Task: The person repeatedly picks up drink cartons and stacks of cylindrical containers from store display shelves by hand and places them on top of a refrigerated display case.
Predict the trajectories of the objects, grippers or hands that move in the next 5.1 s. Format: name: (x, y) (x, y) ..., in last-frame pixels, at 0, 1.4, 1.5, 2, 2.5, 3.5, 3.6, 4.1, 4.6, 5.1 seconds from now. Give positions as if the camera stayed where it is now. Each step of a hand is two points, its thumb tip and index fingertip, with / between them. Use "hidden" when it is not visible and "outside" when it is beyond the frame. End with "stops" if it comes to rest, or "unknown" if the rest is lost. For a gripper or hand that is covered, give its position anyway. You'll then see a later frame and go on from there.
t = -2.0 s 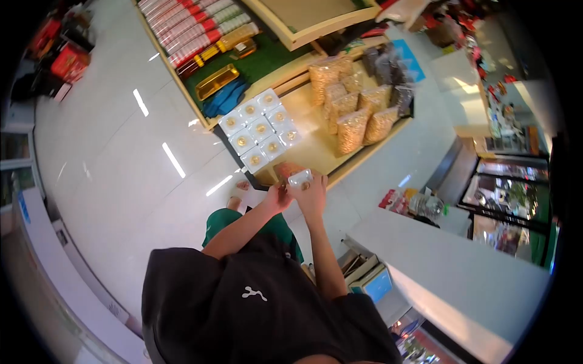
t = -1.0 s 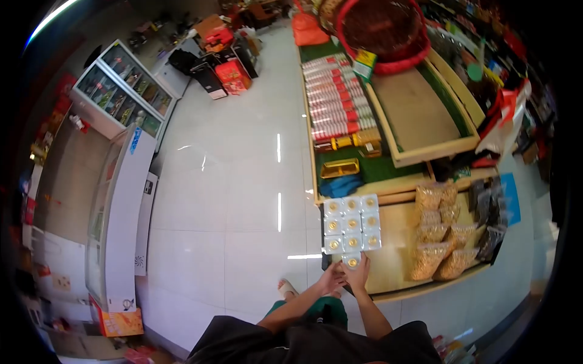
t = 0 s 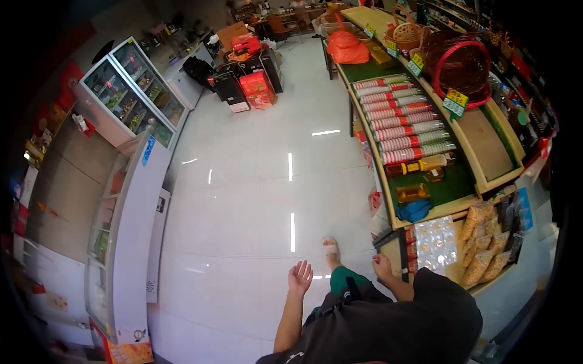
red-labelled tube of stacked containers: (369, 85) (369, 85) (369, 85) (370, 82) (370, 84) (279, 91) (262, 95) (223, 134) (168, 166) (132, 182)
left hand: (296, 268)/(302, 264) (333, 115)/(333, 117) (339, 105)/(339, 105) (360, 85)/(358, 79) (361, 87)/(358, 79) (288, 92)/(279, 103) (273, 97)/(264, 109) (230, 128)/(229, 142) (184, 155)/(176, 169) (136, 186)/(127, 192)
right hand: (374, 263)/(375, 260) (368, 100)/(373, 98) (365, 90)/(369, 88) (371, 80)/(373, 87) (370, 79)/(369, 84) (277, 89)/(282, 89) (260, 94)/(263, 96) (222, 134)/(225, 138) (169, 159)/(165, 160) (134, 185)/(132, 185)

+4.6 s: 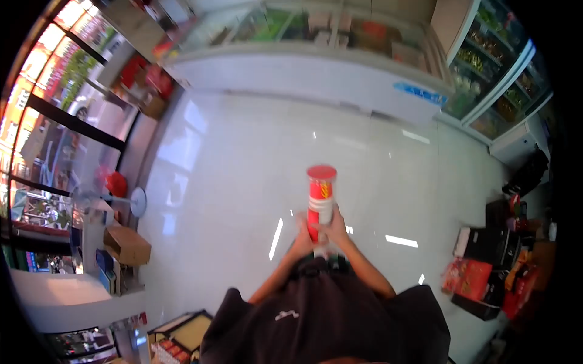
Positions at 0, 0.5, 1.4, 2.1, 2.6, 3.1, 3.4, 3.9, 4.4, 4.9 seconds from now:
red-labelled tube of stacked containers: (320, 202) (307, 99) (233, 45) (194, 36) (171, 45) (171, 47) hidden hidden hidden hidden
left hand: (327, 243)/(310, 217) (294, 118)/(285, 98) (237, 57)/(226, 56) (193, 40)/(185, 40) (169, 45)/(163, 49) (176, 75)/(175, 79) (196, 133)/(200, 136) (267, 97)/(265, 95) (252, 193)/(258, 193) (281, 227)/(283, 221)
right hand: (313, 224)/(328, 202) (292, 117)/(299, 105) (229, 49)/(232, 47) (190, 42)/(193, 39) (173, 50)/(174, 46) (175, 61)/(178, 53) (167, 98)/(164, 95) (187, 122)/(187, 124) (191, 253)/(193, 252) (199, 265)/(197, 265)

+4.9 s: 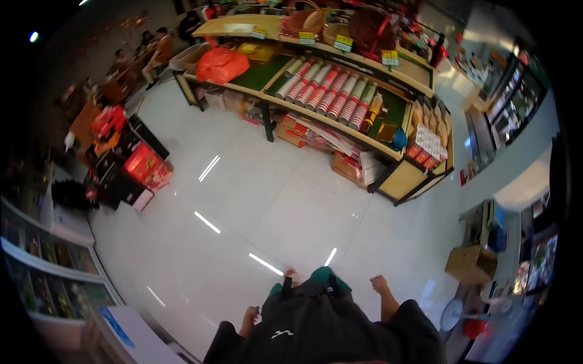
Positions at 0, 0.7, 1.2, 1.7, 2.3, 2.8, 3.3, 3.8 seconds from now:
white tube of stacked containers: (288, 86) (288, 86) (288, 86) (288, 86) (284, 86) (266, 89) (282, 154) (312, 267)
left hand: (262, 307)/(260, 311) (261, 165)/(260, 165) (260, 153)/(260, 156) (278, 96)/(279, 97) (282, 99)/(282, 102) (264, 100)/(268, 100) (294, 160)/(284, 168) (334, 270)/(318, 265)
right hand: (370, 279)/(374, 279) (326, 148)/(332, 147) (304, 125)/(306, 121) (296, 89)/(294, 84) (283, 92)/(274, 87) (270, 89)/(259, 82) (293, 147)/(271, 143) (321, 247)/(316, 260)

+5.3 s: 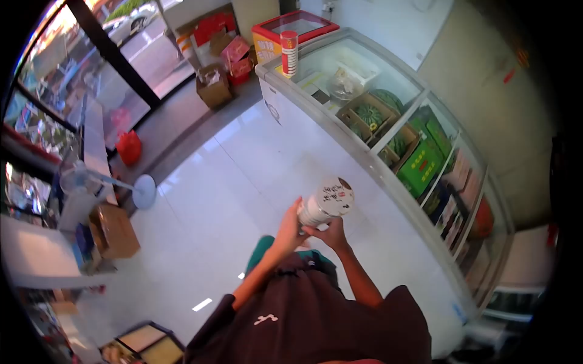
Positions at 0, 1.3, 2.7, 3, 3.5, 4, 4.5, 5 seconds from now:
white tube of stacked containers: (325, 203) (309, 62) hidden hidden hidden hidden hidden hidden
left hand: (311, 233)/(299, 202) (309, 78)/(303, 81) (278, 140)/(272, 145) (243, 217)/(241, 220) (352, 319)/(355, 314) (301, 351)/(304, 345) outside outside
right hand: (306, 233)/(314, 213) (302, 70)/(305, 68) (284, 90)/(293, 91) (256, 186)/(253, 183) (230, 264)/(230, 257) outside outside/(214, 360) outside

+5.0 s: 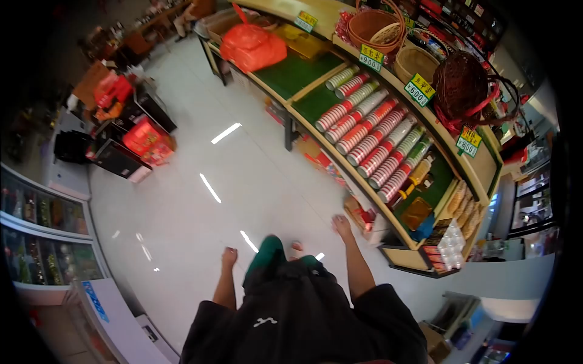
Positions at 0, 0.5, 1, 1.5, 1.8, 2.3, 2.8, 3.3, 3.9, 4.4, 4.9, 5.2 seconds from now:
red and white striped tube of containers: (333, 115) (333, 115) (332, 113) (325, 108) (284, 117) (288, 234) (293, 318) outside outside outside outside hidden
left hand: (236, 249)/(232, 250) (260, 180)/(262, 185) (313, 124)/(311, 129) (304, 112)/(307, 118) (271, 129)/(277, 129) (306, 262)/(294, 250) (324, 339)/(309, 334) outside outside outside outside unknown
right hand: (334, 220)/(334, 220) (333, 173)/(335, 178) (324, 124)/(323, 115) (317, 114)/(309, 105) (286, 120)/(269, 110) (314, 240)/(289, 248) (251, 311)/(253, 309) outside outside outside outside outside

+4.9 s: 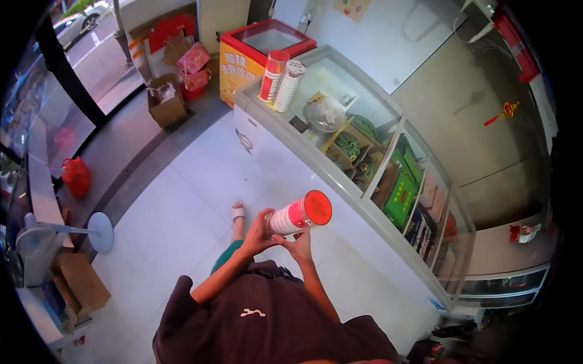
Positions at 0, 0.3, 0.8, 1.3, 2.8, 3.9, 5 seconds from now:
red and white striped tube of containers: (300, 214) (329, 161) (320, 110) (307, 102) hidden hidden hidden
left hand: (284, 241)/(272, 211) (301, 175)/(298, 148) (304, 123)/(295, 108) (298, 121)/(287, 109) (339, 330)/(340, 324) outside outside
right hand: (276, 238)/(287, 220) (296, 180)/(304, 172) (303, 121)/(305, 119) (292, 117)/(297, 112) (214, 334)/(214, 331) outside outside

